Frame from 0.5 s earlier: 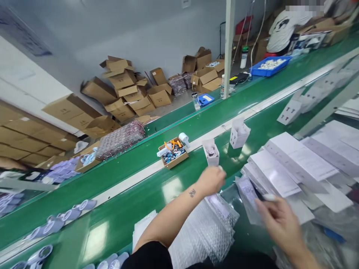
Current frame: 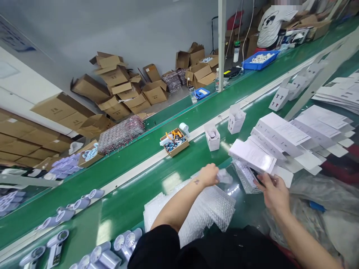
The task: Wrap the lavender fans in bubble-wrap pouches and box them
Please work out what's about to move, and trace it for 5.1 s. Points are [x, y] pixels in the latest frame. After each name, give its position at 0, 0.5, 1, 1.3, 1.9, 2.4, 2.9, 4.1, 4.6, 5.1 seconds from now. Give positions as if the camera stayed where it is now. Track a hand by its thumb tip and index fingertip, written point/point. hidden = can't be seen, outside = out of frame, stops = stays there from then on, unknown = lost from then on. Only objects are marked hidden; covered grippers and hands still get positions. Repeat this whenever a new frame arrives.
bubble-wrapped lavender fan: [224, 177] [214, 172] [224, 174] [223, 172] [204, 142] stops
bubble-wrapped lavender fan: [246, 177] [246, 177] [246, 177] [246, 177] [246, 177] [236, 169] [217, 171] hidden [189, 148] [189, 148]
white product box: [254, 157] [228, 168] [224, 170] [223, 170] [204, 144] stops
white product box: [256, 156] [256, 156] [256, 156] [256, 156] [256, 156] [256, 161] [229, 170] hidden [189, 149] [189, 149]
lavender handheld fan: [134, 241] [134, 241] [134, 241] [134, 241] [134, 241] [134, 241] [134, 241] [133, 251] [185, 213] [275, 198]
bubble-wrap pouch: [218, 205] [218, 205] [218, 205] [218, 205] [218, 205] [218, 205] [218, 205] [218, 205] [218, 205] [228, 183]
left hand: [217, 181]/[216, 174] [206, 168]/[203, 165] [231, 185]/[226, 170] [218, 182]/[221, 169] [220, 162]/[220, 156] [246, 182]/[247, 180] [212, 172]/[205, 166] [145, 259]/[141, 265] [190, 229]/[193, 231] [241, 203]/[242, 202]
right hand: [263, 173]/[266, 174] [226, 185]/[229, 175] [226, 186]/[227, 174] [253, 182]/[263, 172] [262, 168]/[262, 170] [267, 171]/[265, 174] [230, 190]/[230, 177] unknown

